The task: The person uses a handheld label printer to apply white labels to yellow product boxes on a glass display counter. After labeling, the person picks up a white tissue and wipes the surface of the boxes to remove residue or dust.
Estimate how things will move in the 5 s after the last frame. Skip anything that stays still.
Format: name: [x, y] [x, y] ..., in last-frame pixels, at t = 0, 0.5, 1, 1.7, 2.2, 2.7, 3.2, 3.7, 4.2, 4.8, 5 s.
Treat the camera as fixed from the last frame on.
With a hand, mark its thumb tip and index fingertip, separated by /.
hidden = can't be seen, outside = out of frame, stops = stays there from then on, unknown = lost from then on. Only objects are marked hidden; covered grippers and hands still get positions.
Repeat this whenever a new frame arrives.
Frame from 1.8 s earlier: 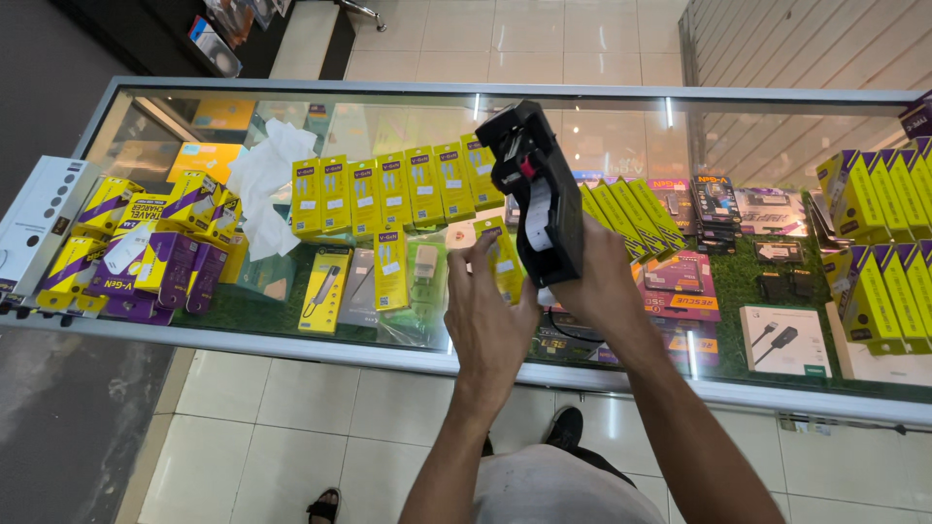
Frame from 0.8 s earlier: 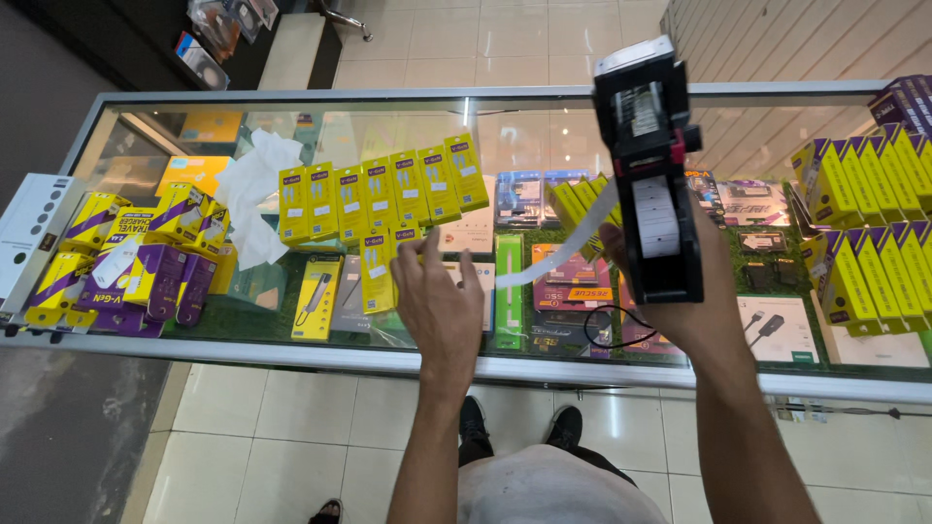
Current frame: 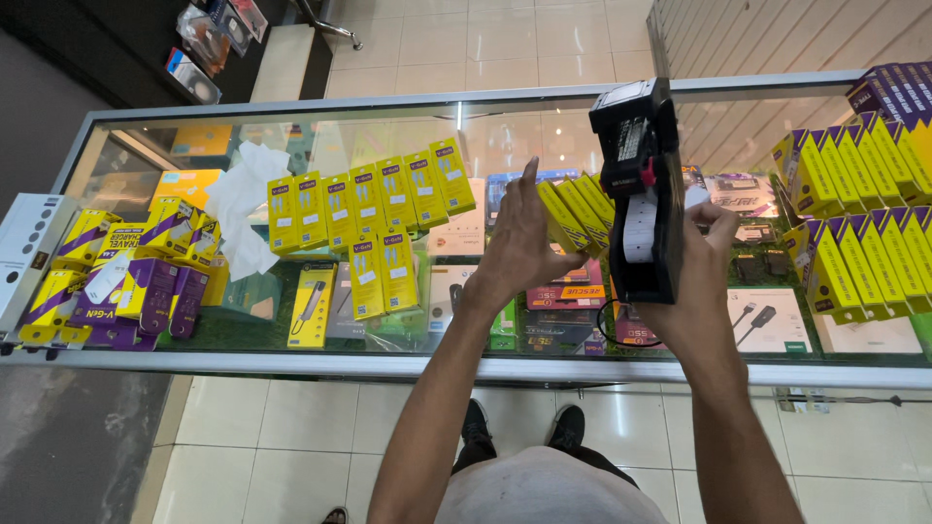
black handheld label gun: [642, 192] [616, 198] [588, 227] [551, 262] [550, 260] [577, 243] [582, 248] [660, 191] [630, 192] [543, 176] [492, 191]
yellow cable box: [562, 220] [514, 240] [482, 267] [482, 267] [482, 267] [482, 267] [482, 267] [482, 267] [482, 267] [475, 251] [470, 249]
small white label: hidden hidden hidden hidden hidden hidden hidden [510, 266] [531, 275] hidden hidden
left hand: [585, 258]/[535, 157] [529, 288]/[490, 177] [497, 236]/[460, 172] [488, 241]/[464, 188] [482, 239]/[461, 187] [486, 225]/[478, 196] [476, 214]/[479, 205] [500, 257]/[483, 208] [526, 274]/[509, 204] [493, 270]/[469, 217] [505, 284]/[473, 225]
right hand: [620, 261]/[643, 231] [577, 251]/[591, 257] [552, 289]/[556, 315] [549, 324]/[580, 357] [550, 325]/[572, 354] [547, 322]/[538, 320] [556, 333]/[539, 326] [566, 255]/[589, 270] [543, 262]/[573, 266] [520, 253]/[530, 249] [519, 254]/[517, 238]

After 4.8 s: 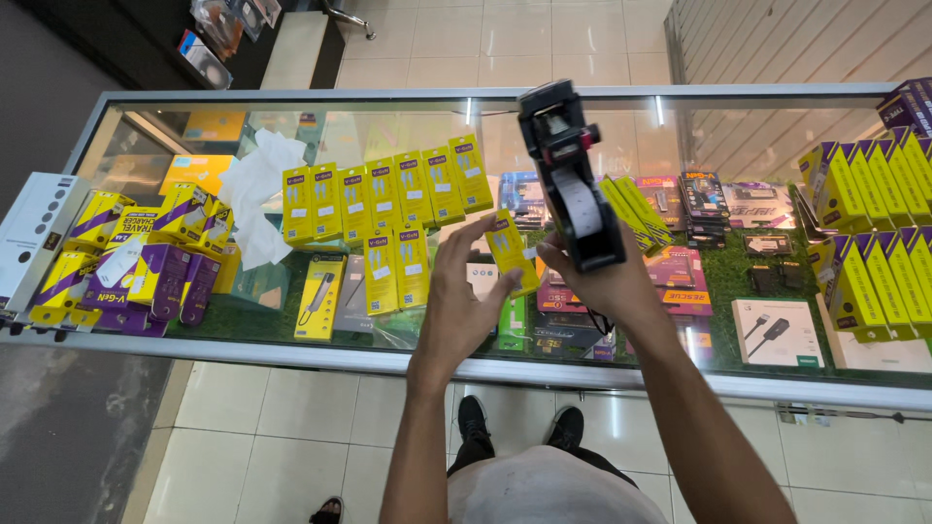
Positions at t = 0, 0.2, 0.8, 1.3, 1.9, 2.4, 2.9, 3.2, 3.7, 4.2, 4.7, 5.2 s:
black handheld label gun: [571, 178] [516, 190] [504, 188] [501, 190] [541, 187] [728, 159] [715, 178] [686, 189] [641, 213] [578, 241] stops
yellow cable box: [510, 253] [503, 251] [497, 254] [499, 254] [464, 258] [438, 253] [439, 262] stops
yellow cable box: [601, 217] [601, 217] [601, 217] [601, 217] [601, 217] [601, 217] [611, 220] [605, 215] [547, 250] [525, 266] stops
small white label: hidden hidden hidden hidden [473, 262] [456, 263] [439, 263] stops
left hand: [517, 272]/[495, 216] [528, 286]/[498, 224] [529, 286]/[503, 245] [528, 284]/[505, 261] [507, 280]/[469, 260] [467, 264]/[439, 242] [644, 279]/[579, 159] [635, 264]/[587, 151] [557, 296]/[522, 176] [513, 212]/[502, 167] [517, 226]/[496, 176] [516, 225]/[496, 177]
right hand: [542, 255]/[553, 252] [540, 256]/[539, 239] [537, 255]/[528, 234] [528, 256]/[529, 235] [562, 256]/[559, 239] [660, 216]/[663, 223] [640, 237]/[655, 200] [619, 245]/[622, 225] [587, 280]/[601, 289] [545, 305]/[557, 322] [569, 314]/[595, 345] [565, 301]/[597, 341]

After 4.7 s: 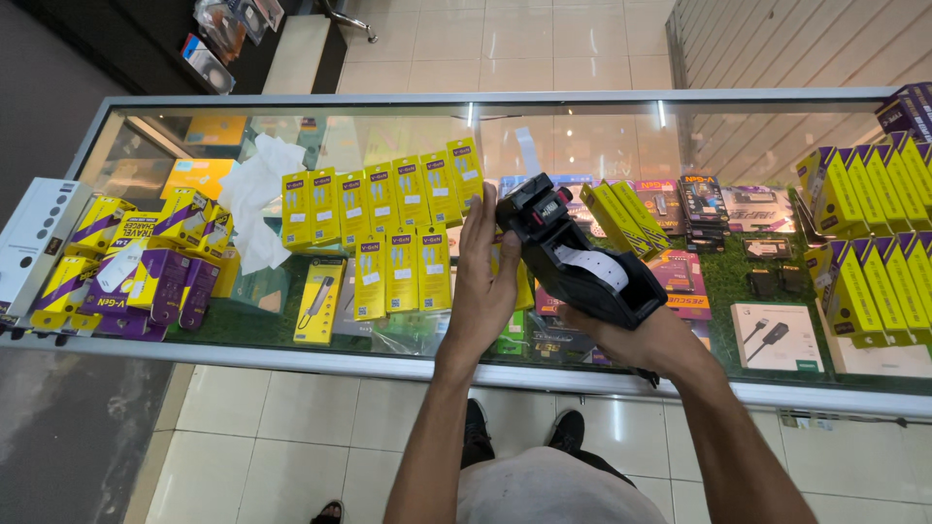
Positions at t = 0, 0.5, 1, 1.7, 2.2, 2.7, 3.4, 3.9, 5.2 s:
black handheld label gun: [577, 255] [576, 252] [587, 237] [585, 239] [592, 233] [660, 198] [666, 187] [523, 212] [498, 212]
yellow cable box: [517, 279] [517, 279] [517, 279] [517, 279] [517, 279] [517, 279] [517, 279] [505, 265] [506, 272]
small white label: hidden hidden hidden hidden hidden [516, 227] [555, 280] hidden hidden
left hand: [511, 232]/[490, 183] [509, 231]/[490, 183] [496, 212]/[496, 182] [487, 202]/[489, 192] [491, 203]/[492, 192] [505, 222]/[490, 187] [552, 277]/[533, 191] [525, 312]/[511, 259] [530, 301]/[506, 281]
right hand: [564, 319]/[590, 350] [559, 306]/[592, 346] [559, 311]/[554, 325] [562, 310]/[545, 326] [562, 307]/[551, 333] [578, 265]/[577, 284] [558, 262]/[573, 267] [528, 283]/[543, 271] [536, 278]/[531, 254]

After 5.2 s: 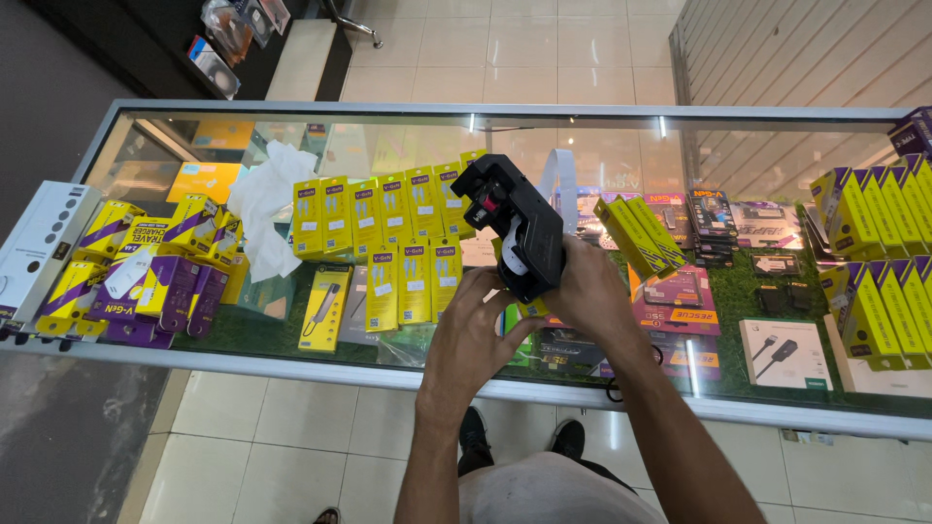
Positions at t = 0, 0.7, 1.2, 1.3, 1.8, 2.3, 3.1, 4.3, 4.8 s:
black handheld label gun: [513, 226] [638, 198] [885, 182] [842, 191] [737, 218] [641, 249] [611, 274] [631, 264] [706, 235]
yellow cable box: [524, 288] [481, 272] stops
yellow cable box: [629, 237] [629, 237] [629, 237] [629, 237] [632, 240] [558, 272] [570, 301] stops
left hand: [547, 317]/[522, 296] [505, 314]/[477, 292] [621, 300]/[596, 220] [649, 301]/[607, 199] [645, 284]/[605, 163] [571, 311]/[544, 201] [547, 242]/[535, 182] [538, 218]/[543, 210] [576, 323]/[563, 228]
right hand: [550, 293]/[545, 268] [589, 269]/[607, 265] [754, 226]/[725, 250] [731, 239]/[721, 252] [659, 265]/[674, 289] [589, 302]/[588, 334] [592, 331]/[620, 374] [609, 341]/[601, 360] [615, 306]/[636, 309]

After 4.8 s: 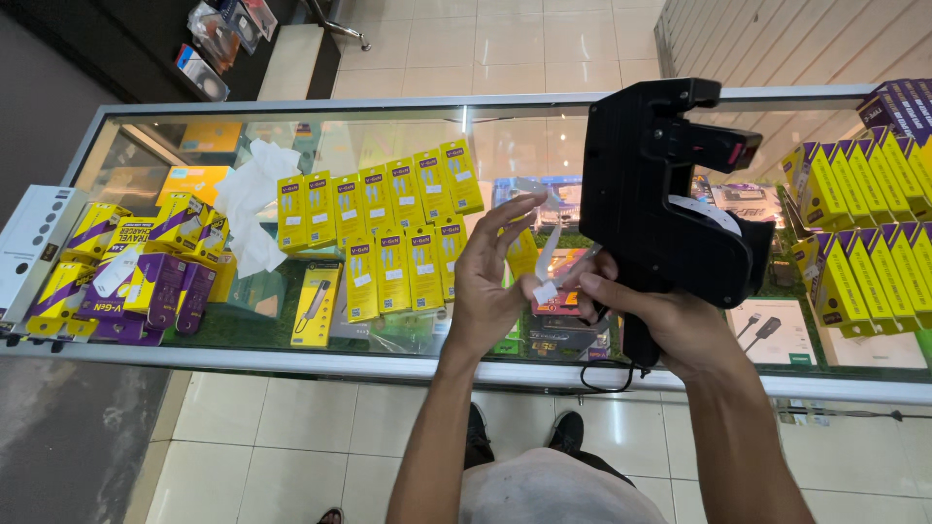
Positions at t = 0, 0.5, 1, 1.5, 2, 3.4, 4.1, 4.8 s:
black handheld label gun: [667, 204] [660, 215] [584, 173] [533, 186] [516, 193] [747, 156] [670, 194] [599, 245]
yellow cable box: [523, 253] [523, 253] [521, 256] [520, 254] [520, 262] [477, 246] stops
yellow cable box: [629, 212] [629, 212] [629, 212] [629, 212] [629, 212] [641, 209] [583, 237] [545, 238]
small white label: [545, 293] [563, 315] hidden hidden hidden [481, 257] stops
left hand: [543, 292]/[531, 204] [565, 315]/[547, 205] [528, 279]/[511, 231] [536, 292]/[521, 253] [538, 289]/[524, 260] [664, 287]/[596, 167] [579, 293]/[558, 169] [541, 214]/[518, 161]
right hand: [584, 278]/[605, 280] [567, 296]/[586, 299] [558, 251]/[572, 246] [537, 253]/[544, 239] [547, 256]/[540, 241] [683, 202]/[715, 203] [612, 260]/[626, 278] [555, 304]/[573, 339]

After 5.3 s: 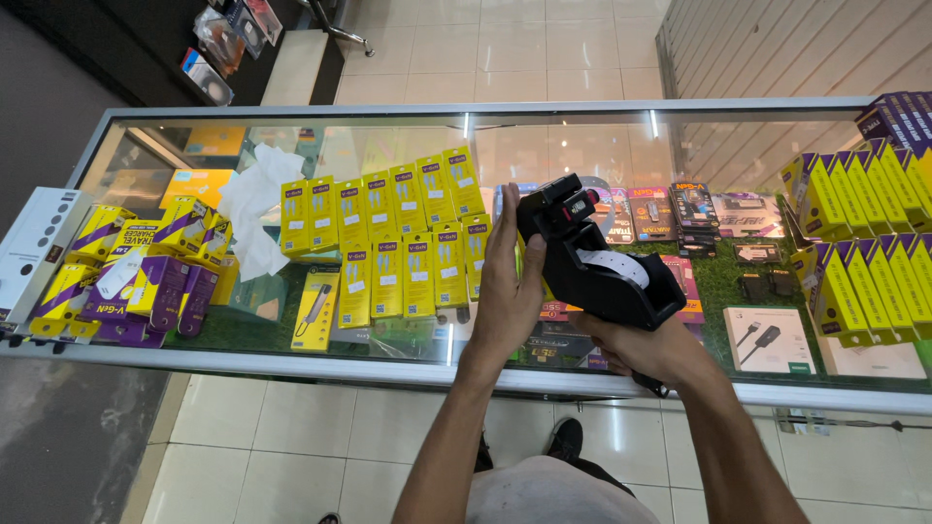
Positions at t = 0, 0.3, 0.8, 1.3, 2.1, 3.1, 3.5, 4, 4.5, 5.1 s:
black handheld label gun: [597, 259] [590, 253] [608, 248] [612, 246] [650, 203] stops
yellow cable box: [551, 249] [551, 249] [551, 249] [551, 249] [551, 249] [551, 249] [551, 249] [564, 230] [553, 239] [540, 243]
small white label: hidden hidden hidden hidden [558, 256] [569, 278] [563, 275] hidden hidden [555, 273]
left hand: [537, 234]/[506, 181] [534, 231]/[503, 178] [523, 211]/[525, 190] [524, 204]/[527, 193] [550, 248]/[557, 226] [573, 268]/[573, 227] [568, 265]/[568, 225] [567, 272]/[553, 233] [559, 294]/[528, 247] [567, 299]/[535, 266]
right hand: [577, 321]/[604, 355] [564, 319]/[578, 354] [584, 323]/[573, 339] [588, 322]/[581, 345] [638, 256]/[682, 242] [576, 277]/[569, 264] [570, 276]/[564, 263] [594, 257]/[589, 249] [573, 267]/[574, 262] [559, 273]/[562, 265]

